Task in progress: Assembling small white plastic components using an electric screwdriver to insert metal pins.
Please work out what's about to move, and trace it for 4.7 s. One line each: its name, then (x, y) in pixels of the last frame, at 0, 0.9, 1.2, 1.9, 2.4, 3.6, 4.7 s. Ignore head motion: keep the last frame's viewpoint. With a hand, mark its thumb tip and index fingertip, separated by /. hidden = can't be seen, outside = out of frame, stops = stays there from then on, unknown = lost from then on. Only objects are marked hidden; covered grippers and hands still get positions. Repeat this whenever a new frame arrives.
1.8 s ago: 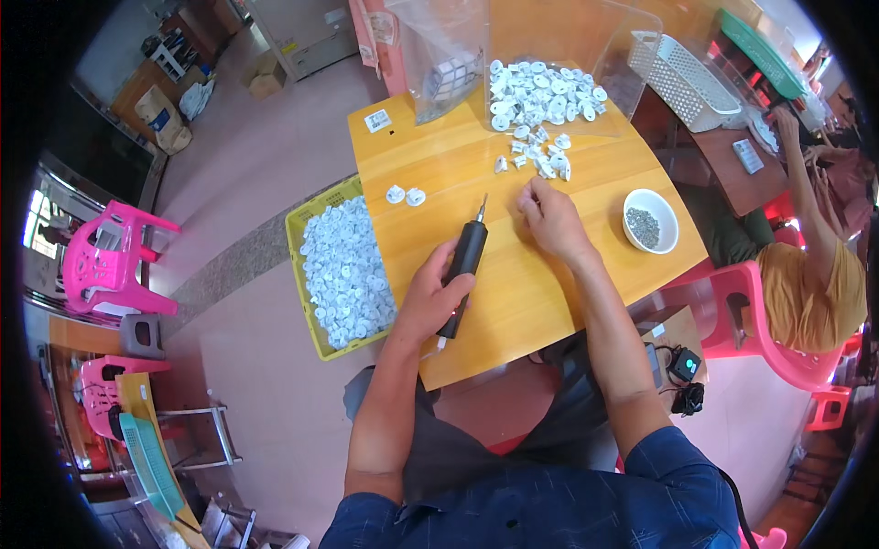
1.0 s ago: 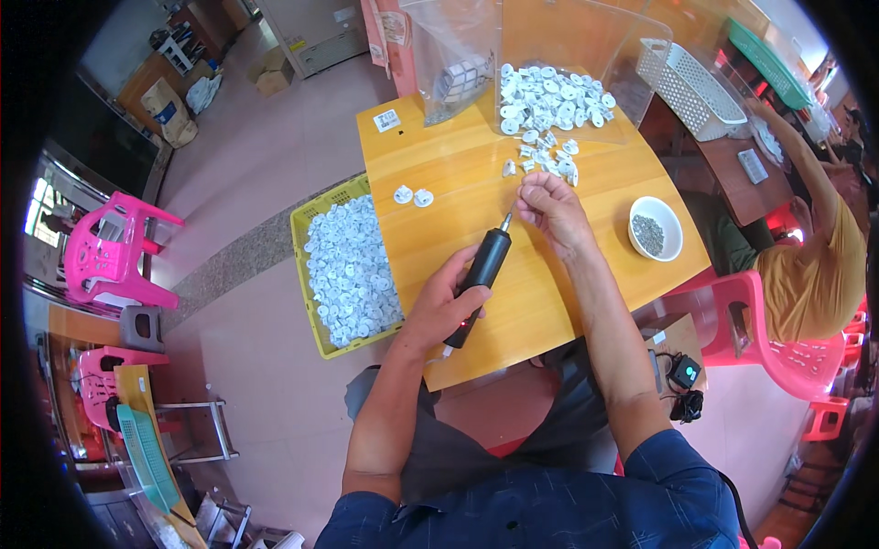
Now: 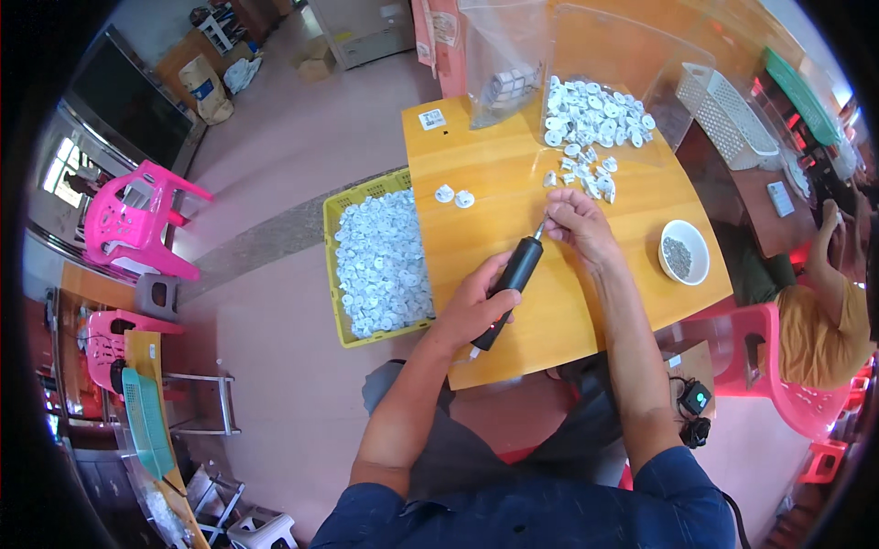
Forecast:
black electric screwdriver: (508, 287) (488, 272) (493, 274) (503, 279) stops
small metal pin: (547, 218) (513, 192) (522, 196) (537, 204) (544, 214) hidden hidden
round white plastic component: (549, 178) (549, 170) (561, 190) (577, 202) (560, 207) (554, 207) (552, 208)
left hand: (520, 296)/(518, 257) (499, 280)/(494, 242) (506, 281)/(501, 245) (514, 288)/(508, 251) (521, 290)/(517, 255) stops
right hand: (552, 205)/(551, 198) (547, 175)/(551, 165) (559, 194)/(559, 189) (572, 203)/(573, 197) (552, 208)/(552, 202) (548, 212)/(547, 204) (546, 215)/(545, 207)

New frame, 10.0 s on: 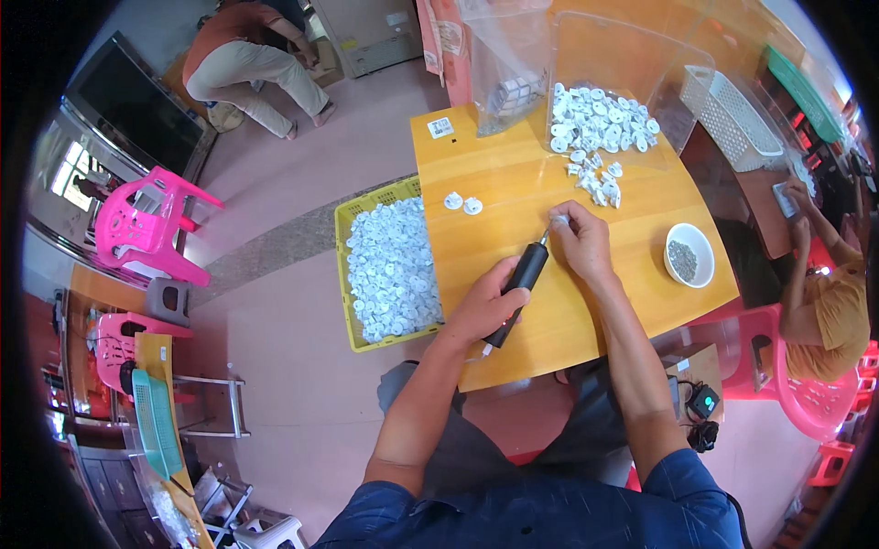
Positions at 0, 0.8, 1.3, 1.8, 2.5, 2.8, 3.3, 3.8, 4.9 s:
black electric screwdriver: (518, 290) (514, 288) (517, 288) (514, 291) (470, 275) (484, 276) (484, 289) (432, 326) (430, 325)
round white plastic component: (559, 221) (555, 219) (557, 218) (559, 213) (556, 200) (563, 215) (574, 239) (542, 227) hidden
left hand: (528, 295)/(528, 264) (525, 293)/(525, 263) (523, 291)/(528, 263) (510, 286)/(529, 273) (466, 270)/(484, 255) (483, 267)/(495, 258) (482, 286)/(490, 270) (428, 331)/(435, 296) (429, 330)/(435, 294)
right hand: (555, 221)/(555, 215) (551, 219)/(550, 213) (551, 219)/(550, 214) (555, 214)/(554, 210) (556, 203)/(555, 200) (552, 224)/(548, 218) (568, 240)/(566, 235) (534, 231)/(538, 220) (464, 192)/(463, 175)

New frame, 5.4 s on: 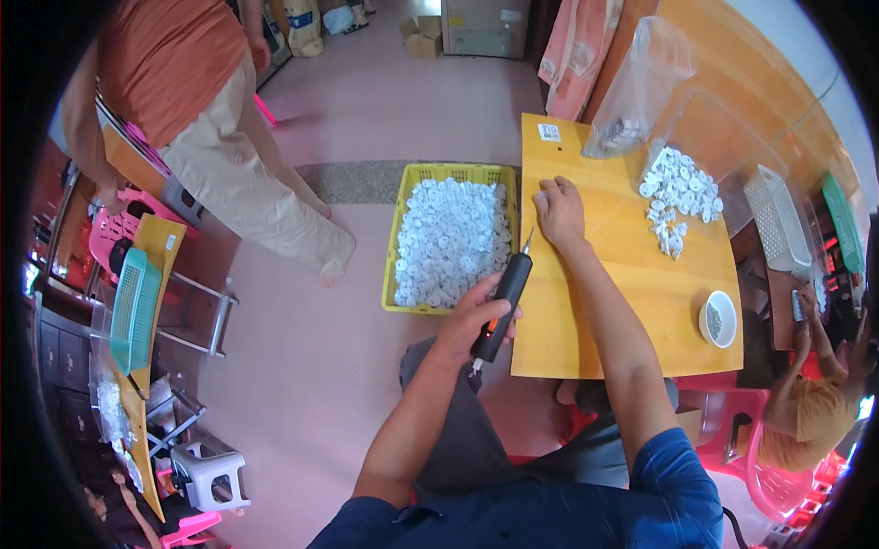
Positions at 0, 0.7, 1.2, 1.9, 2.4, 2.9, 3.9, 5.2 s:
black electric screwdriver: (504, 301) (499, 299) (498, 296) (492, 291) (491, 290) (491, 288) (490, 286) (470, 281)
round white plastic component: hidden hidden hidden (587, 207) (585, 212) (574, 213) (560, 211) hidden
round white plastic component: hidden hidden hidden (584, 226) (583, 232) (571, 233) (563, 232) hidden
left hand: (507, 305)/(510, 276) (504, 300)/(505, 273) (502, 295)/(505, 272) (496, 289)/(501, 270) (496, 287)/(502, 269) unknown
right hand: (540, 194)/(546, 181) (539, 199)/(549, 199) (587, 179)/(583, 185) (602, 202)/(586, 195) (598, 204)/(581, 196) (585, 205)/(568, 199) (573, 202)/(554, 197) (555, 175)/(533, 177)

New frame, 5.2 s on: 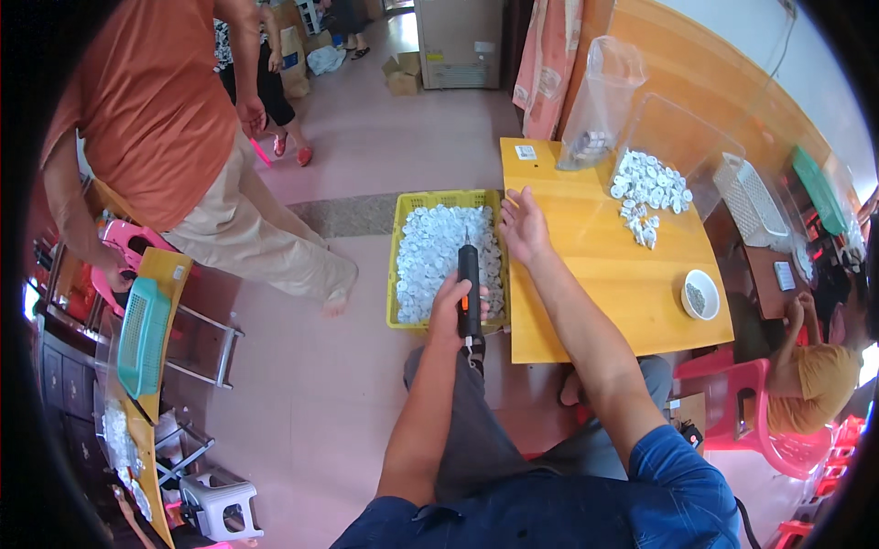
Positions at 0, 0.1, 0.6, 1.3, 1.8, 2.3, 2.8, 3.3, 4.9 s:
black electric screwdriver: (463, 287) (461, 287) (484, 288) (476, 292) (478, 291) (478, 293) (491, 290) stops
heap of white plastic components: (650, 181) (650, 181) (650, 181) (650, 181) (650, 181) (650, 181) (649, 182) (640, 187) (629, 222)
right hand: (528, 187)/(510, 192) (529, 195)/(518, 198) (580, 238)/(574, 234) (647, 242)/(653, 231) (622, 250)/(630, 230) (668, 163)/(670, 165) (711, 105)/(696, 120) (696, 118)/(690, 119) (695, 133)/(694, 129)

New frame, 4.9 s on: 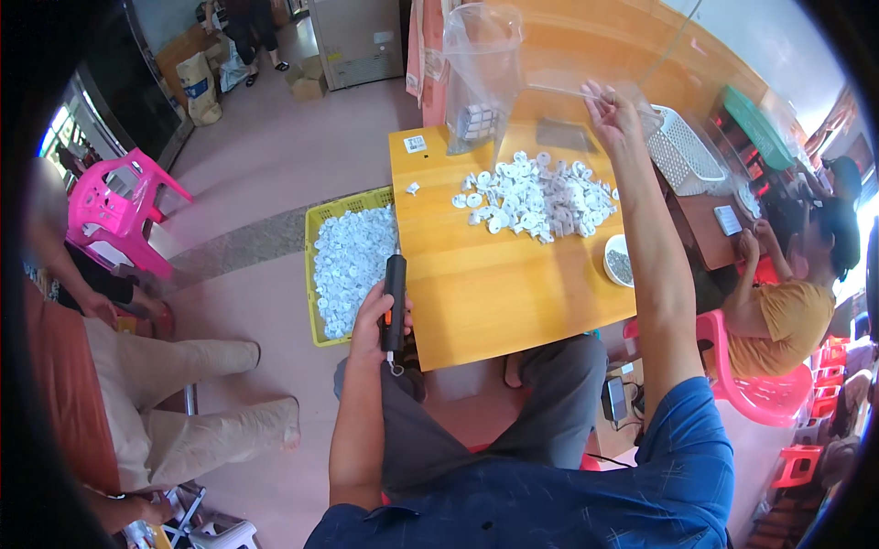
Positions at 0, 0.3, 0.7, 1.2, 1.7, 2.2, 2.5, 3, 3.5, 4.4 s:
black electric screwdriver: (394, 299) (394, 299) (394, 300) (401, 298) (396, 303) (395, 300) (395, 299) (394, 296) (395, 304) (376, 307)
clear plastic bin: (570, 126) (578, 114) (572, 114) (549, 86) (354, 146) (113, 469) (135, 419) (149, 497) (172, 487) outside
left hand: (389, 296)/(395, 277) (388, 295)/(396, 278) (391, 295)/(397, 276) (399, 292)/(403, 278) (396, 292)/(402, 278) (382, 286)/(393, 279) (395, 289)/(413, 272) (382, 311)/(390, 298) (391, 310)/(398, 291) (371, 314)/(379, 299)
right hand: (602, 90)/(601, 86) (605, 107)/(608, 96) (617, 122)/(619, 106) (638, 115)/(639, 88) (461, 117)/(412, 54) (95, 439)/(73, 420) (119, 384)/(97, 358) (116, 464)/(97, 437) (131, 451)/(116, 436) (211, 395)/(203, 394)

